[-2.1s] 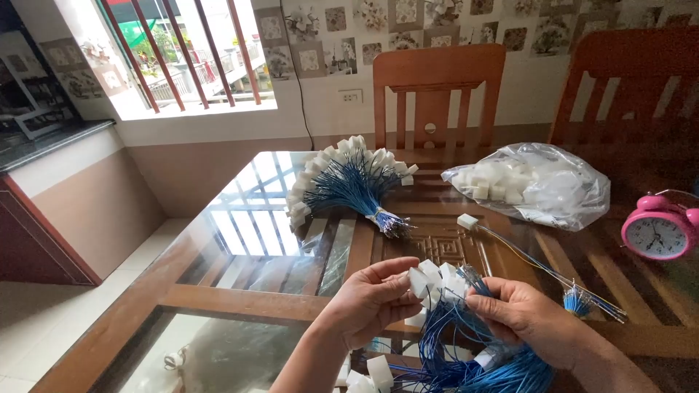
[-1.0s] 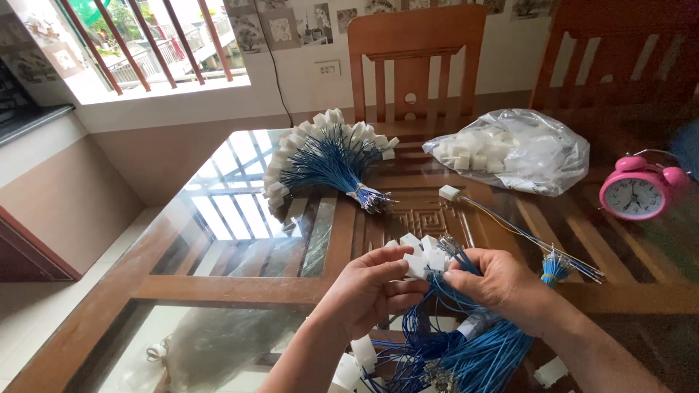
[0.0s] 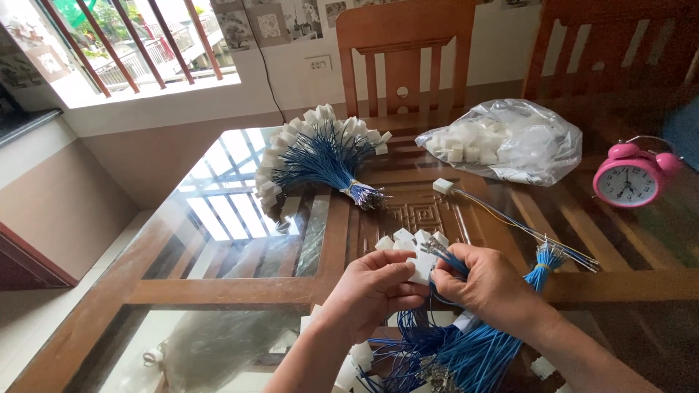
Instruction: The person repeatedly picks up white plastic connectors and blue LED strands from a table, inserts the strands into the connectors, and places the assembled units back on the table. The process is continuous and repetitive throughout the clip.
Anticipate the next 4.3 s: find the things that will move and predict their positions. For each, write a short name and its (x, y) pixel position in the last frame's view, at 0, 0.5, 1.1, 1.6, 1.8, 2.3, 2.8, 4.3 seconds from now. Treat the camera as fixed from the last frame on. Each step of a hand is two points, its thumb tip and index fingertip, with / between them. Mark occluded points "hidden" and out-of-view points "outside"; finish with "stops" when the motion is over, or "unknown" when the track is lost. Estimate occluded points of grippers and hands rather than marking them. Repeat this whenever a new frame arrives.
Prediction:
bundle of light blue wires: (488, 323) (504, 303) (497, 314) (493, 316) (487, 315) (488, 320) (488, 318) (482, 327)
white connector with blue wire: (418, 271) (418, 260) (423, 240) hidden hidden hidden hidden hidden
left hand: (412, 268)/(414, 258) (413, 260)/(412, 239) (428, 248)/(447, 232) (436, 271)/(438, 275) (432, 271)/(432, 274) (424, 270)/(425, 267) (425, 271)/(428, 270) (336, 322)/(337, 290)
right hand: (437, 273)/(447, 285) (464, 244)/(457, 258) (451, 276)/(460, 270) (441, 274)/(447, 285) (436, 269)/(441, 286) (437, 272)/(439, 273) (437, 263)/(439, 275) (436, 271)/(444, 286)

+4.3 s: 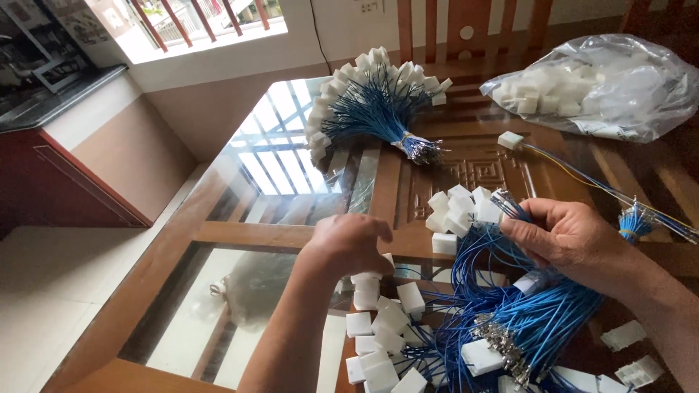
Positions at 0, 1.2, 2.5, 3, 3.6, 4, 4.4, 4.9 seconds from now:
white connector with blue wire: (382, 263) (453, 224) (454, 231) (458, 229) (460, 230) (467, 233) stops
left hand: (392, 271)/(392, 240) (445, 216)/(459, 209) (449, 230)/(461, 221) (448, 235)/(461, 215) (449, 228)/(461, 214) (458, 231)/(468, 215) stops
right hand: (504, 227)/(511, 244) (511, 218)/(525, 241) (507, 234)/(515, 252) (500, 233)/(500, 241) (501, 235)/(509, 243) (499, 238)/(509, 247) (498, 238)/(509, 249) (499, 236)/(501, 246)

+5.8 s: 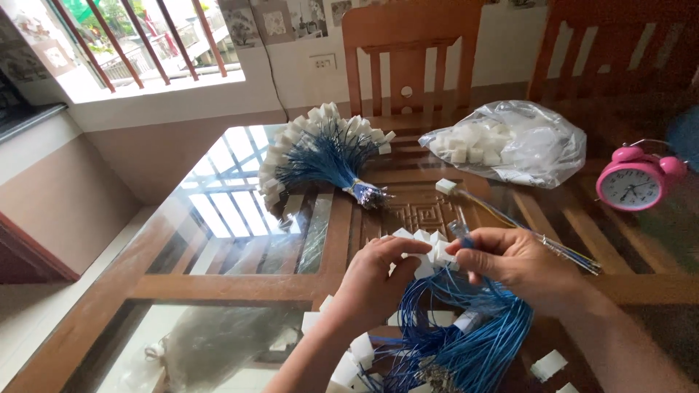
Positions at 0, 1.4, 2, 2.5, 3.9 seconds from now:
bundle of light blue wires: (498, 311) (493, 322) (489, 326) (478, 338) (481, 334)
left hand: (414, 260)/(430, 253) (424, 266)/(421, 274) (411, 275)/(413, 283) (408, 289)/(411, 290) (330, 321)/(337, 299)
right hand: (459, 258)/(446, 254) (436, 275)/(440, 281) (432, 279)/(430, 287) (427, 290)/(427, 294) (439, 288)/(435, 294)

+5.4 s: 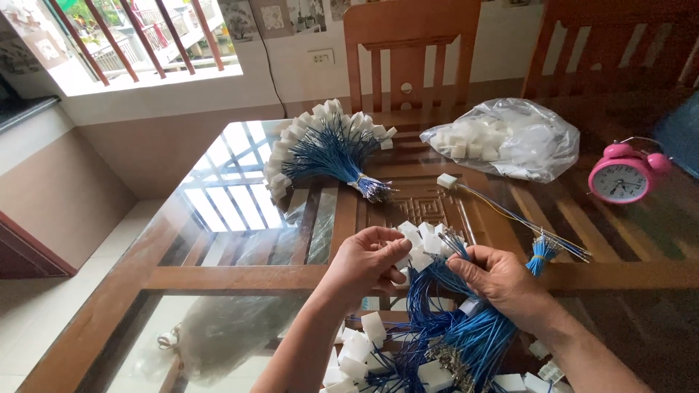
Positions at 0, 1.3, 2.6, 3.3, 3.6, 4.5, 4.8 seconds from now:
white connector with blue wire: (402, 258) (421, 252) (430, 256) (430, 251) (432, 257) stops
left hand: (410, 242)/(405, 243) (425, 259)/(422, 238) (436, 270)/(430, 242) (432, 260)/(429, 238) (429, 257)/(428, 241) (428, 252)/(426, 249) (429, 252)/(427, 249)
right hand: (453, 263)/(444, 269) (458, 266)/(462, 276) (454, 269)/(457, 278) (448, 269)/(449, 275) (451, 269)/(454, 276) (451, 269)/(460, 280) (452, 269)/(463, 280)

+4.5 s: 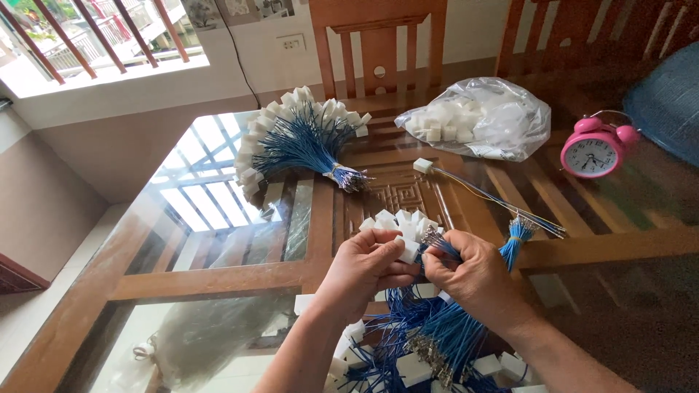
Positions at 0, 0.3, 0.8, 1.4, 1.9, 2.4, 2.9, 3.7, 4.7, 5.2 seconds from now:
bundle of light blue wires: (459, 307) (459, 307) (460, 307) (460, 307) (460, 307) (461, 308) (460, 308) (463, 308) (476, 296) (468, 302)
white connector with blue wire: (407, 250) (408, 250) (409, 249) (409, 249) (403, 247) (407, 250) (411, 250) (409, 248) (433, 234) hidden
left hand: (403, 242)/(401, 239) (404, 242)/(401, 238) (405, 244)/(401, 239) (406, 244)/(403, 238) (396, 239)/(401, 236) (400, 242)/(403, 237) (407, 245)/(406, 239) (410, 251)/(406, 236) (438, 243)/(444, 230) (423, 253)/(427, 249)
right hand: (427, 257)/(436, 267) (427, 258)/(440, 268) (428, 257)/(434, 265) (426, 257)/(430, 264) (432, 258)/(439, 265) (431, 258)/(440, 269) (428, 257)/(441, 271) (428, 256)/(430, 264) (448, 252)/(446, 249) (432, 259)/(430, 260)

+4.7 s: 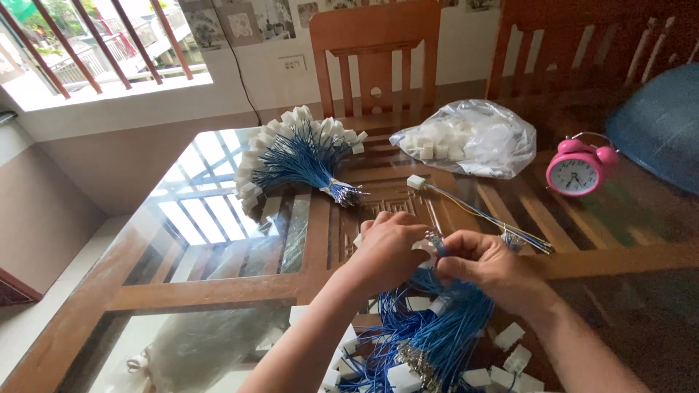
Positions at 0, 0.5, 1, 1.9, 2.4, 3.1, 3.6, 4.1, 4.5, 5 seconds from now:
bundle of light blue wires: (462, 306) (455, 312) (452, 312) (452, 310) (452, 312) (453, 311) (453, 312) (448, 316) (451, 312) (455, 314)
left hand: (426, 255)/(432, 243) (411, 264)/(415, 260) (407, 265)/(410, 267) (407, 266)/(404, 275) (407, 270)/(406, 276) (409, 267)/(408, 275) (403, 266)/(404, 282) (396, 271)/(399, 278) (336, 263)/(339, 256) (357, 347)/(348, 344)
right hand: (435, 264)/(434, 261) (420, 270)/(419, 272) (421, 267)/(419, 278) (430, 256)/(411, 265) (417, 272)/(419, 277) (426, 254)/(415, 268) (413, 268)/(426, 270) (417, 274)/(414, 275) (425, 265)/(422, 270) (426, 262)/(421, 265)

